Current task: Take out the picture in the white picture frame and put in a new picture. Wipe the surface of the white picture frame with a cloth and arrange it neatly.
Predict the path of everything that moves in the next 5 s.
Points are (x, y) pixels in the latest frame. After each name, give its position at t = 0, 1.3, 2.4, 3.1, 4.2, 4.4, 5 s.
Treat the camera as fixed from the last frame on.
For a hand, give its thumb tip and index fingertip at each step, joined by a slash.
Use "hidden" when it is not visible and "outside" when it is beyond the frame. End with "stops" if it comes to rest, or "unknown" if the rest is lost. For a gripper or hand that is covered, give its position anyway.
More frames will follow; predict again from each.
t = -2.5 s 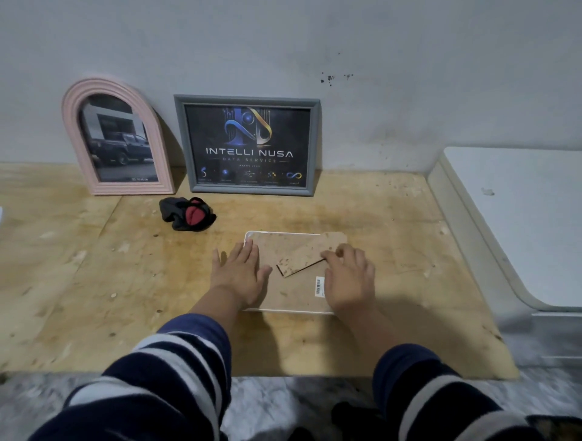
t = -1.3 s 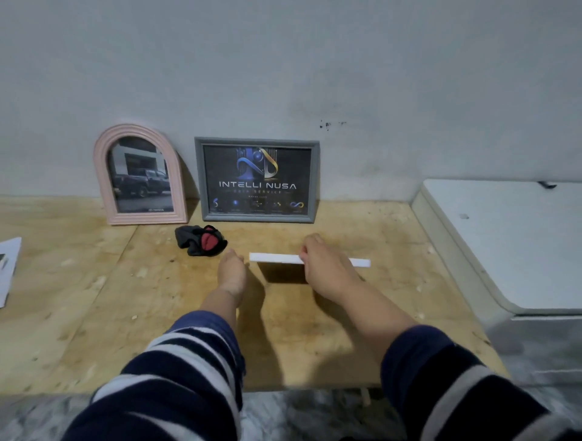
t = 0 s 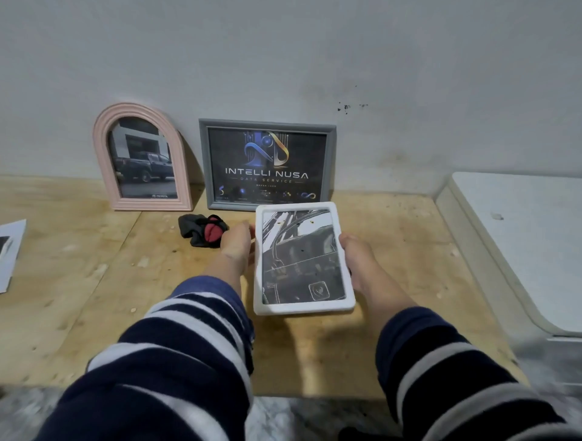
white picture frame: (302, 258) (288, 274) stops
black and red cloth: (202, 230) (202, 230) (288, 231) (269, 233) (254, 284) (253, 296) (283, 251)
left hand: (250, 228)/(260, 231) (222, 288)/(218, 265) (238, 296)/(229, 268) (264, 311)/(249, 264) (266, 313)/(232, 259) (261, 312)/(234, 260) (267, 316)/(251, 267)
right hand: (341, 241)/(328, 242) (239, 253)/(230, 233) (281, 216)/(282, 205) (276, 235)/(267, 219) (261, 294)/(242, 285) (261, 303)/(240, 301) (281, 241)/(277, 230)

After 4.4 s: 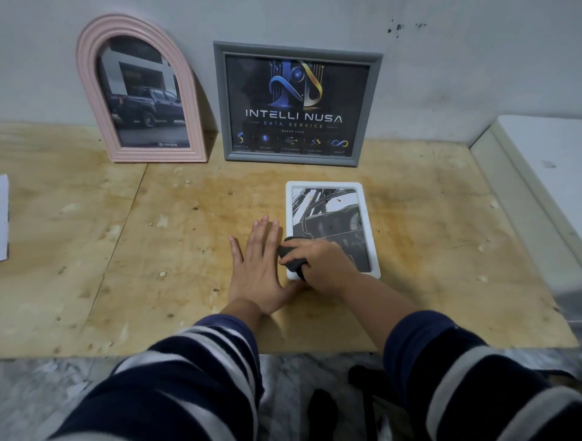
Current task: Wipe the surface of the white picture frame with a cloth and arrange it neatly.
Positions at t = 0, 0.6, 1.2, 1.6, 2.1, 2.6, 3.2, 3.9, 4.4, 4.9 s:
black and red cloth: (292, 256) (320, 207) (301, 230) (319, 261) (322, 199) (330, 243) (371, 211) (346, 243) (392, 208) (365, 205)
left hand: (308, 272)/(272, 217) (315, 277)/(289, 225) (313, 276)/(288, 224) (316, 276)/(288, 224) (315, 277)/(289, 225) (315, 278)/(288, 226) (341, 282)/(294, 228) (339, 275)/(291, 229) stops
right hand: (304, 262)/(281, 262) (321, 195)/(314, 183) (303, 226)/(298, 220) (316, 249)/(319, 257) (328, 195)/(314, 196) (332, 233)/(321, 233) (366, 195)/(355, 197) (352, 238)/(340, 234) (399, 197)/(372, 192) (373, 200)/(352, 191)

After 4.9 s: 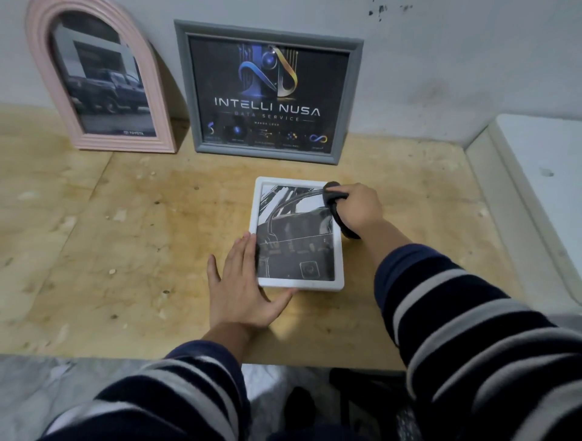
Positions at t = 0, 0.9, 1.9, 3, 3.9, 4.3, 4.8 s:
white picture frame: (296, 233) (296, 238) (285, 248) (289, 242) (314, 206) (358, 156) (455, 137)
black and red cloth: (336, 207) (340, 288) (313, 290) (346, 305) (366, 249) (398, 257) (397, 251)
left hand: (294, 283)/(252, 233) (294, 285)/(258, 237) (236, 293)/(232, 246) (242, 268)/(229, 232) (265, 187)/(267, 195) (302, 141)/(310, 151) (407, 113)/(406, 132)
right hand: (346, 202)/(325, 191) (350, 279)/(331, 263) (331, 299)/(319, 286) (357, 292)/(353, 266) (376, 237)/(366, 231) (414, 210)/(400, 220) (500, 145)/(493, 138)

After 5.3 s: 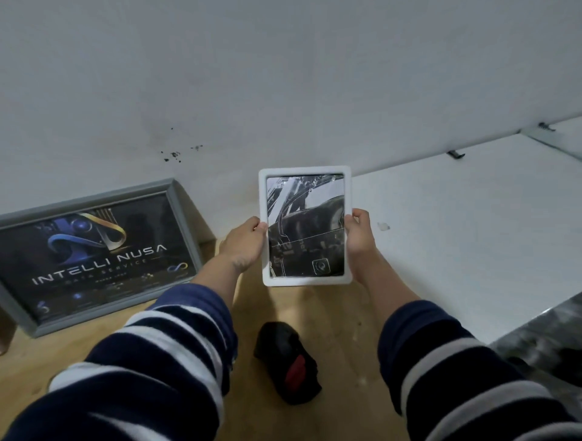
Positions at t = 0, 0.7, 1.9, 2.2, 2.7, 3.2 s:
black and red cloth: (287, 362) (287, 362) (270, 354) (264, 345) (198, 383) outside
left hand: (261, 220)/(265, 235) (241, 187)/(285, 209) (216, 346)/(199, 326) (200, 369)/(181, 341) (78, 421)/(67, 393) outside
right hand: (348, 218)/(342, 215) (342, 213)/(333, 207) (259, 352)/(272, 332) (268, 360)/(266, 336) (186, 362)/(189, 358) outside

